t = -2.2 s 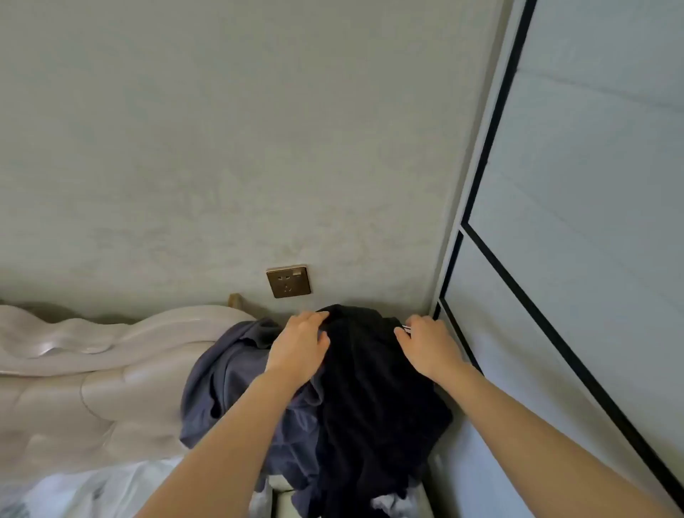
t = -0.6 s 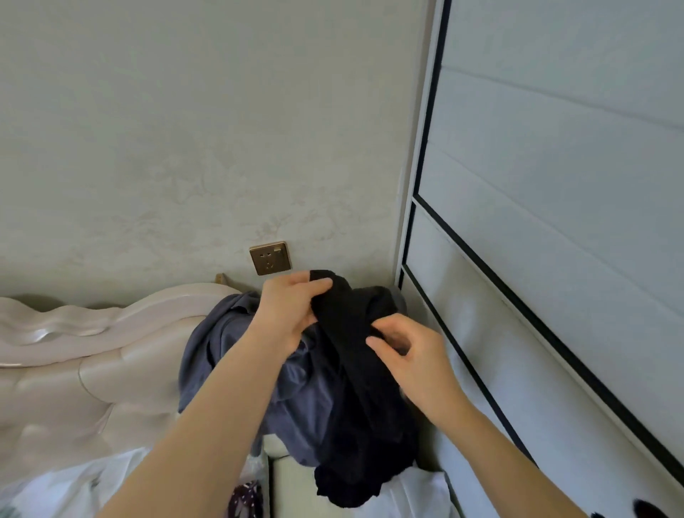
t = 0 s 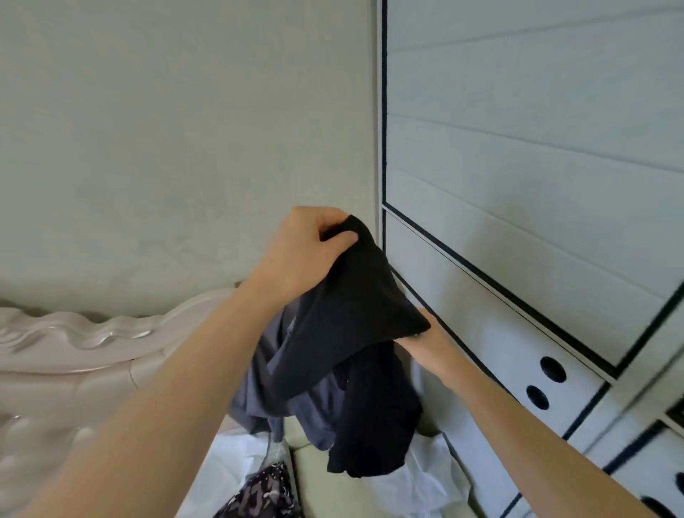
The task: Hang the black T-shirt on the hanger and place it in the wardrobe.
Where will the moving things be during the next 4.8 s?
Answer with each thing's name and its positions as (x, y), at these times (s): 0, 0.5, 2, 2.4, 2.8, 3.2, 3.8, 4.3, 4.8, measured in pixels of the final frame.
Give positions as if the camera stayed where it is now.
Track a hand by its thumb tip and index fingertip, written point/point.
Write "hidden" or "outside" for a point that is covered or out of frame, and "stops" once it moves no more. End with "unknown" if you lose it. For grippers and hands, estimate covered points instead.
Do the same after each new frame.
black long-sleeved T-shirt: (358, 342) (454, 447) outside hidden hidden hidden hidden hidden hidden
left hand: (350, 233)/(359, 239) (327, 290)/(341, 289) outside outside unknown
right hand: (382, 329)/(393, 330) (540, 312)/(535, 332) unknown

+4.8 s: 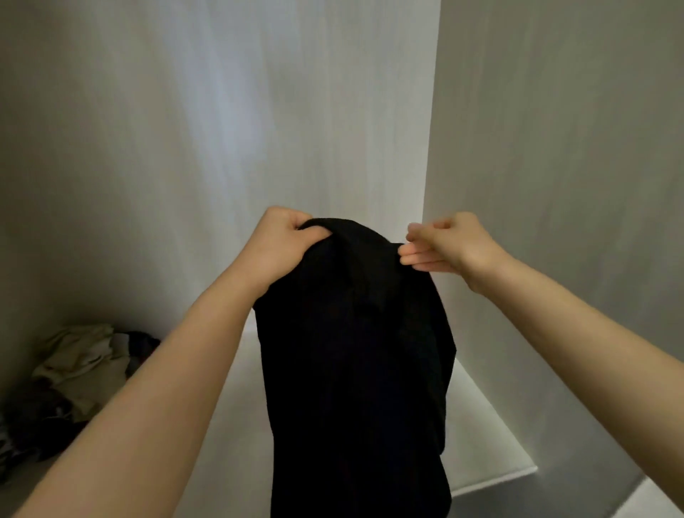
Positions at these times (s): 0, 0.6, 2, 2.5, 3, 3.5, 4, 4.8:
black long-sleeved T-shirt: (358, 374) (359, 346) (367, 177) (343, 122) (364, 79) (354, 71) (332, 110) (284, 251)
white wire hanger: hidden hidden outside outside outside outside outside (412, 77)
left hand: (326, 230)/(320, 246) (318, 176)/(266, 197) outside/(300, 12) outside outside outside outside (238, 74)/(231, 86)
right hand: (406, 226)/(408, 242) (403, 212)/(421, 210) (457, 54)/(447, 69) outside outside outside outside (419, 70)/(411, 75)

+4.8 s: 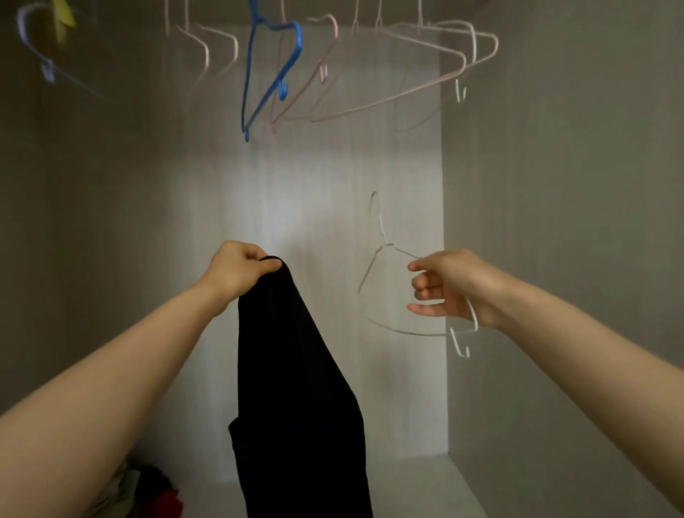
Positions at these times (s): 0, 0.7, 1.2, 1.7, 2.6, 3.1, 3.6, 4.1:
black long-sleeved T-shirt: (299, 411) outside outside outside (302, 444) (272, 454) (283, 442) (247, 458)
white wire hanger: (401, 290) (309, 380) (302, 387) (300, 377) (324, 324) (309, 327) (319, 313) (256, 315)
left hand: (279, 263)/(273, 271) (207, 376)/(192, 382) (198, 371)/(189, 380) (208, 355)/(205, 366) (283, 256)/(283, 265) (290, 267)/(289, 274) (299, 256)/(298, 272) (230, 258)/(230, 264)
right hand: (415, 268)/(409, 271) (360, 333)/(353, 355) (351, 334)/(346, 354) (341, 332)/(332, 353) (370, 308)/(366, 332) (369, 332)/(361, 298) (297, 344)/(302, 329) (326, 427)/(357, 425)

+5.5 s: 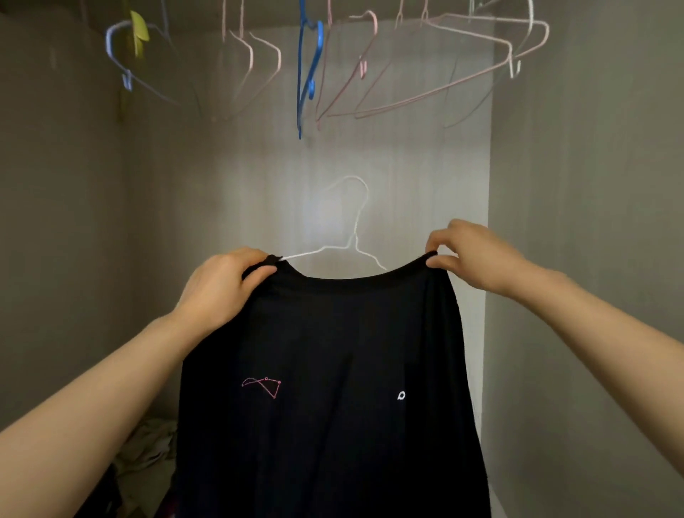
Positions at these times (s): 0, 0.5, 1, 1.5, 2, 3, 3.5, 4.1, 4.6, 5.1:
black long-sleeved T-shirt: (331, 395) (335, 390) (349, 392) (362, 381) (383, 360) (576, 328) (600, 303) (560, 216) (517, 207) (511, 218)
white wire hanger: (347, 262) (345, 251) (336, 247) (338, 241) (372, 219) (524, 143) (552, 61) outside (514, 23) (513, 32)
left hand: (270, 263)/(272, 266) (262, 247)/(258, 265) (268, 252)/(254, 269) (296, 238)/(286, 255) (301, 236)/(291, 260) (602, 228)/(581, 210) (651, 216)/(569, 156) (569, 137)/(553, 117) (531, 135)/(524, 118) (552, 174)/(538, 145)
right hand: (427, 255)/(430, 257) (407, 271)/(415, 265) (415, 243)/(432, 268) (417, 235)/(414, 258) (458, 228)/(450, 249) (587, 143)/(611, 151) (618, 47)/(634, 47) outside outside/(581, 1) (580, 78)/(585, 42)

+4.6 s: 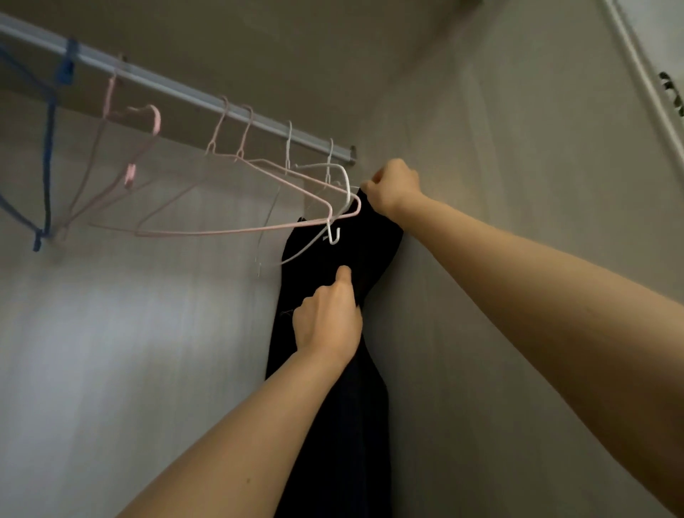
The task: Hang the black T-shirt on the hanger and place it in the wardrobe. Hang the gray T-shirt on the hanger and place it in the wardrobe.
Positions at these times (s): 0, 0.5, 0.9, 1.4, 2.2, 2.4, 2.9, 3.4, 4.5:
black long-sleeved T-shirt: (342, 379) (338, 397) (351, 482) (351, 482) hidden hidden hidden hidden hidden
left hand: (349, 295)/(342, 277) (373, 341)/(358, 309) (365, 451)/(347, 398) outside unknown
right hand: (366, 182)/(376, 192) (387, 252)/(385, 224) (383, 335)/(384, 295) outside unknown

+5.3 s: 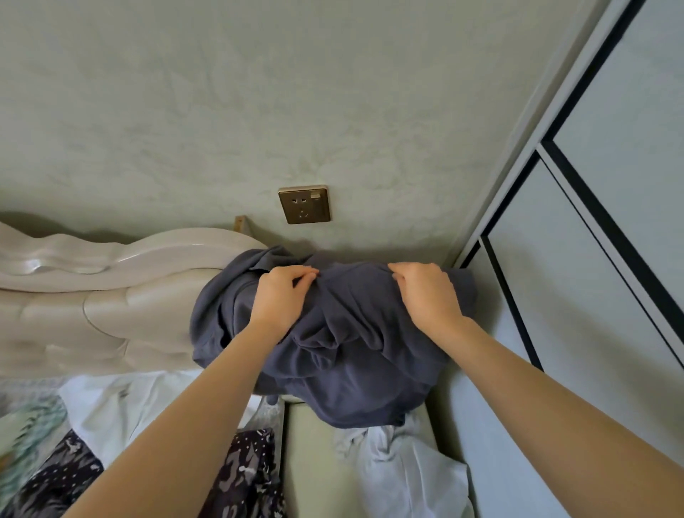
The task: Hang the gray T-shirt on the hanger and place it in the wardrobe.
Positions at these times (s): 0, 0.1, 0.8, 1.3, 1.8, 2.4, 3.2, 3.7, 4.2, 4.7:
gray T-shirt: (363, 342) (364, 341) (379, 342) (373, 343) (391, 402) outside outside outside outside hidden
left hand: (308, 269)/(315, 268) (312, 269)/(319, 272) (356, 321)/(342, 320) (363, 319)/(365, 314) (357, 408)/(364, 381) outside unknown
right hand: (401, 271)/(391, 261) (403, 268)/(394, 273) (403, 367)/(399, 366) (363, 374)/(406, 307) (470, 399)/(488, 448) unknown

